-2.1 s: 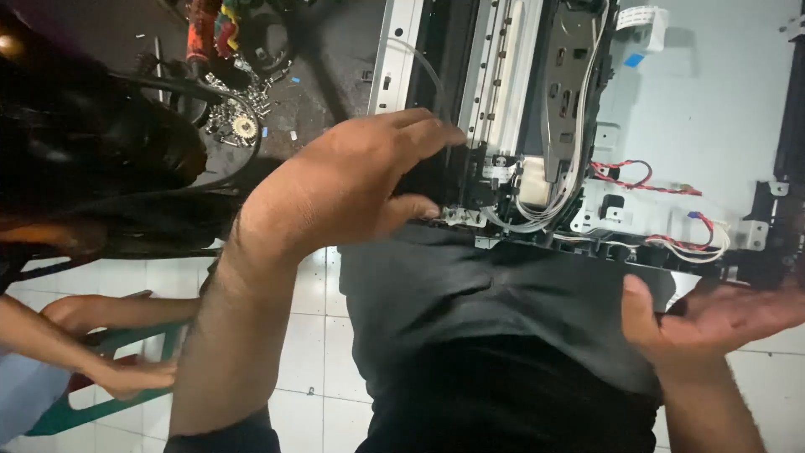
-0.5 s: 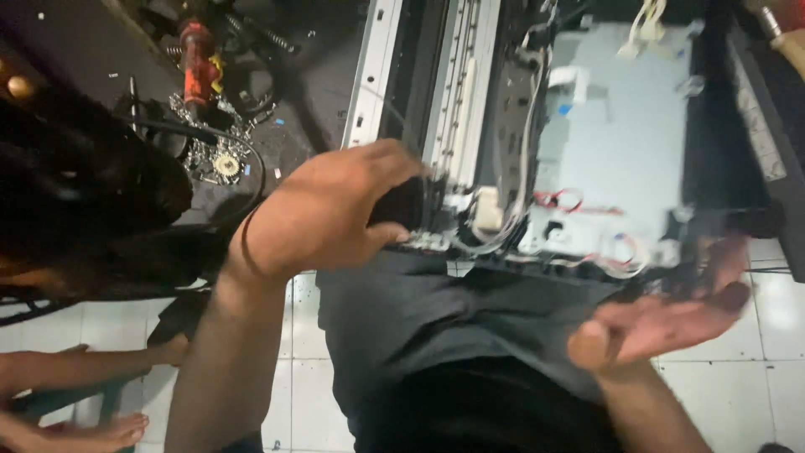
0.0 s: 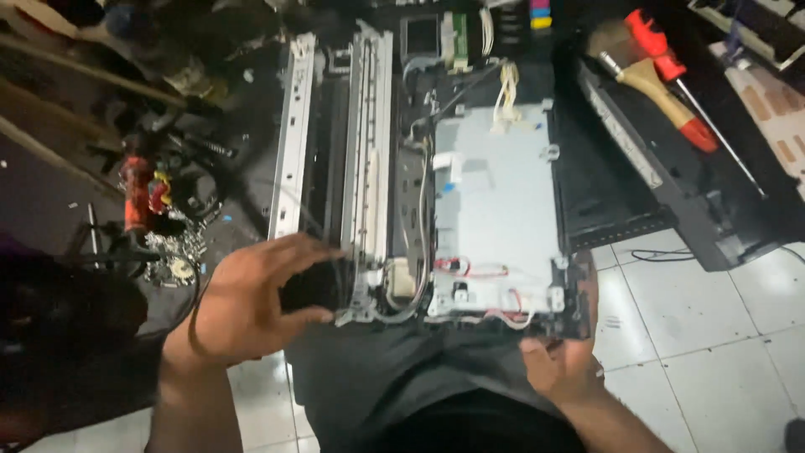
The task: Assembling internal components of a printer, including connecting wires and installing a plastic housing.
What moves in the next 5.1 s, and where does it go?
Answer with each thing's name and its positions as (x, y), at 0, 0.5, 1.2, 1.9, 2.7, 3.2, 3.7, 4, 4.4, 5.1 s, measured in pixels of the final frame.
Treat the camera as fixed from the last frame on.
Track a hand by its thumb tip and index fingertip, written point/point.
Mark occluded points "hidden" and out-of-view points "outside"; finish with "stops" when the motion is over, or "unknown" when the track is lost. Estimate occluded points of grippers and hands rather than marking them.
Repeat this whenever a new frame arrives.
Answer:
open printer chassis: (428, 176) (423, 182) (408, 140) (393, 163) (375, 166) (370, 179) (388, 181) (398, 185) (390, 177) (383, 193)
left hand: (335, 321)/(344, 254) (328, 327)/(334, 261) (348, 300)/(340, 230) (337, 293)/(333, 224) (326, 289)/(305, 240) (321, 280)/(304, 239) (320, 285)/(316, 234) (329, 295)/(319, 229) (315, 286)/(318, 237) (305, 282)/(313, 239)
right hand: (530, 339)/(587, 262) (548, 330)/(576, 261) (562, 218)/(566, 156) (547, 259)/(568, 204) (365, 286)/(358, 249) (379, 265)/(366, 253) (413, 275)/(398, 230) (379, 240)/(381, 226) (360, 251)/(376, 249) (369, 252)/(385, 246)

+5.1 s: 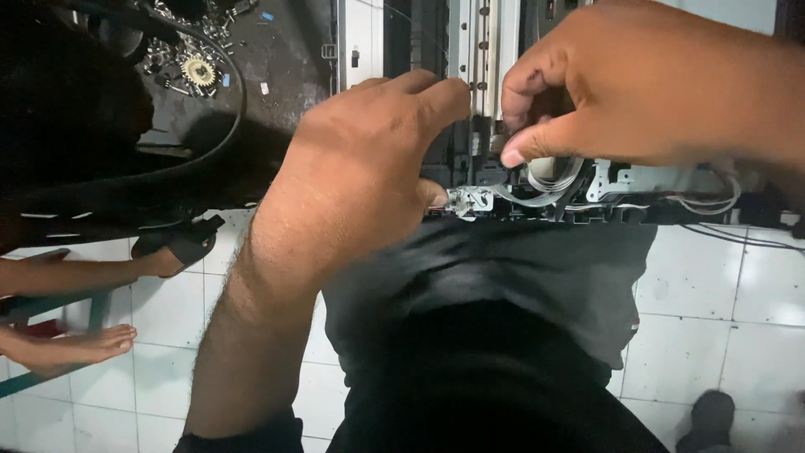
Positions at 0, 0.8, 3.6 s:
open printer chassis: (553, 69) (560, 65) (562, 46)
left hand: (407, 182)/(444, 124) (435, 206)/(446, 114) (506, 299)/(503, 302)
right hand: (507, 160)/(532, 156) (525, 119)/(537, 103) (782, 276)/(780, 263)

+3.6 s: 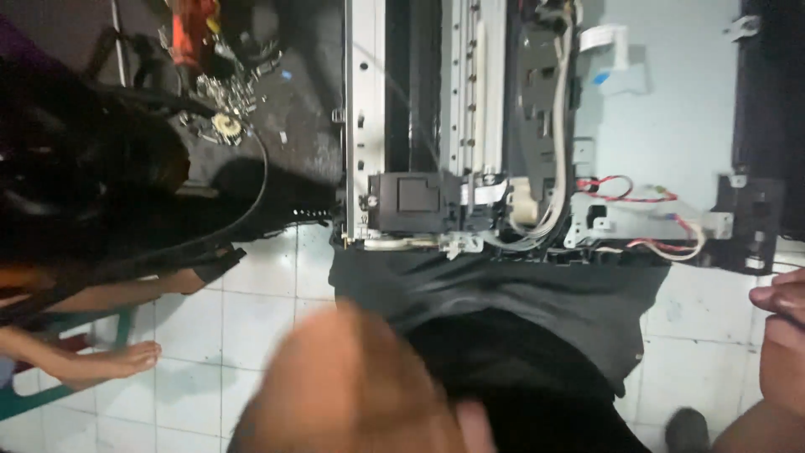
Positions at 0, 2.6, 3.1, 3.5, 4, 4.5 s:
left hand: (468, 359)/(467, 361) (320, 249)/(306, 198) (306, 245)/(306, 206) (415, 237)/(403, 187) (437, 260)/(451, 160) (414, 241)/(390, 191)

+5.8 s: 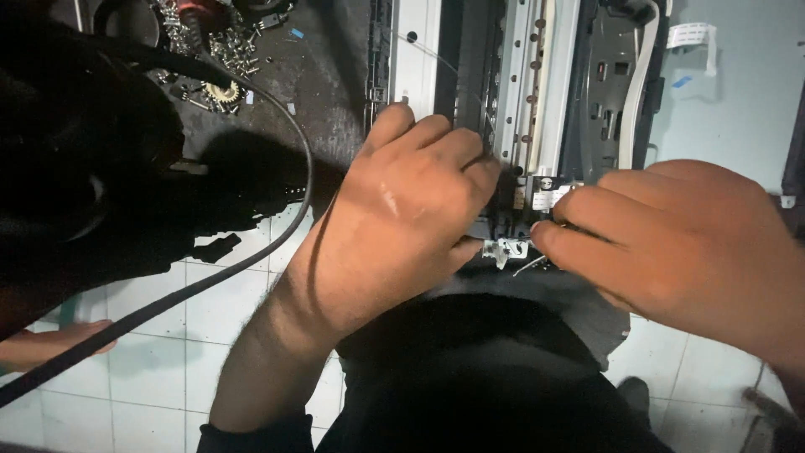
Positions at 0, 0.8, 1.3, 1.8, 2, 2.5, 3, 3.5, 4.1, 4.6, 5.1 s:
metal tweezers: (535, 263) hidden hidden (531, 211) (545, 212) (572, 226) (571, 216) (569, 213) (561, 213) (534, 231) (505, 250)
left hand: (477, 228)/(477, 185) (421, 180)/(441, 220) (420, 201)/(446, 224) (436, 201)/(456, 217) (459, 230)/(463, 210) (470, 247)/(480, 175) (471, 246)/(482, 184) (465, 245)/(482, 178) (467, 242)/(479, 185) (469, 248)/(485, 178) (468, 234)/(486, 183)
right hand: (587, 221)/(566, 231) (578, 209)/(564, 235) (579, 214)/(551, 236) (539, 232)/(552, 213) (561, 218)/(554, 208) (600, 214)/(583, 221) (609, 201)/(543, 207) (603, 203)/(533, 207) (604, 197)/(535, 207) (614, 191)/(543, 207) (508, 267)/(510, 205)

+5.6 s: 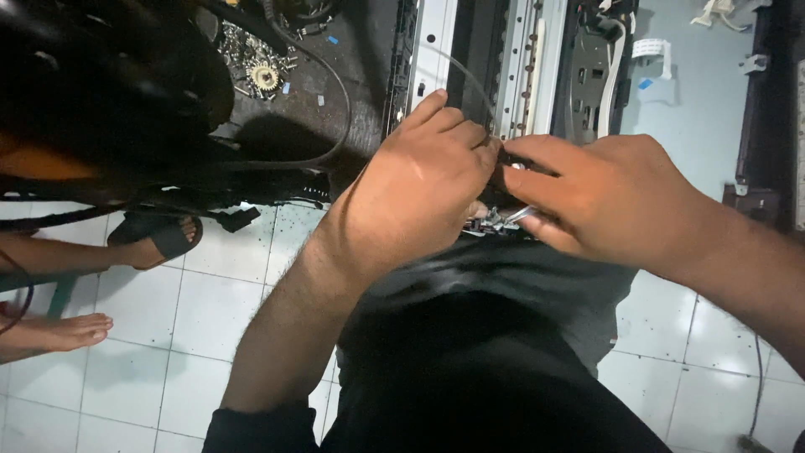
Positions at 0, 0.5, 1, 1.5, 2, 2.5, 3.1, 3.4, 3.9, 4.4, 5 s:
metal tweezers: (518, 215) (520, 203) (515, 209) (527, 207) (526, 199) (521, 207) (520, 203) (519, 199) (521, 212) (512, 216) (510, 213)
thin clear plastic strip: (469, 76) (466, 92) (447, 145) (459, 155) (446, 153) (446, 152) (447, 132) (450, 140) (425, 151) (416, 153) (418, 158)
left hand: (476, 195)/(486, 163) (438, 210)/(476, 135) (389, 154)/(415, 133) (419, 185)/(390, 126) (409, 180)/(358, 106) (420, 178)/(369, 114) (411, 177)/(382, 117) (417, 176)/(390, 119) (421, 178)/(390, 114) (419, 179)/(391, 116) (429, 179)/(396, 112)
right hand: (535, 210)/(529, 186) (531, 211)/(523, 181) (537, 221)/(476, 179) (541, 219)/(480, 177) (536, 220)/(469, 173) (529, 227)/(465, 160) (535, 223)/(467, 164) (530, 224)/(466, 164) (543, 231)/(456, 173) (532, 231)/(452, 172) (531, 232)/(454, 172)

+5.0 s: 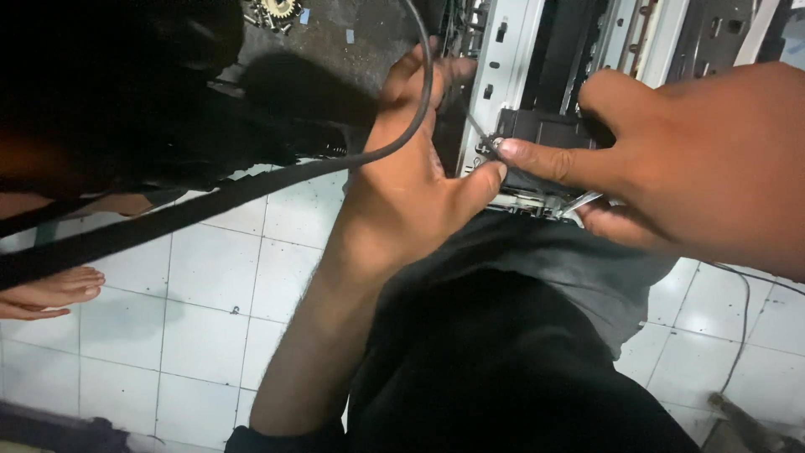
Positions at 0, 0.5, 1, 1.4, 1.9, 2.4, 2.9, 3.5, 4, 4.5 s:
metal tweezers: (581, 201) (573, 201) (593, 195) (580, 192) (627, 192) (623, 204) (630, 194) (600, 181) (603, 175) (628, 320)
thin clear plastic strip: (475, 126) (488, 112) (500, 103) (503, 82) (507, 53) (512, 20) (478, 93) hidden hidden hidden
left hand: (496, 159)/(464, 65) (484, 149)/(468, 67) (496, 158)/(462, 62) (496, 156)/(465, 64) (509, 157)/(477, 61) (504, 164)/(462, 63) (465, 157)/(468, 58) (437, 186)/(465, 185) (518, 171)/(527, 137) (517, 149)/(532, 147)
right hand: (601, 224)/(516, 146) (599, 211)/(505, 144) (604, 221)/(516, 133) (596, 224)/(523, 114) (590, 224)/(552, 93) (587, 226)/(565, 102) (590, 223)/(577, 101) (582, 218)/(569, 98) (590, 233)/(555, 95) (587, 269)/(605, 232)

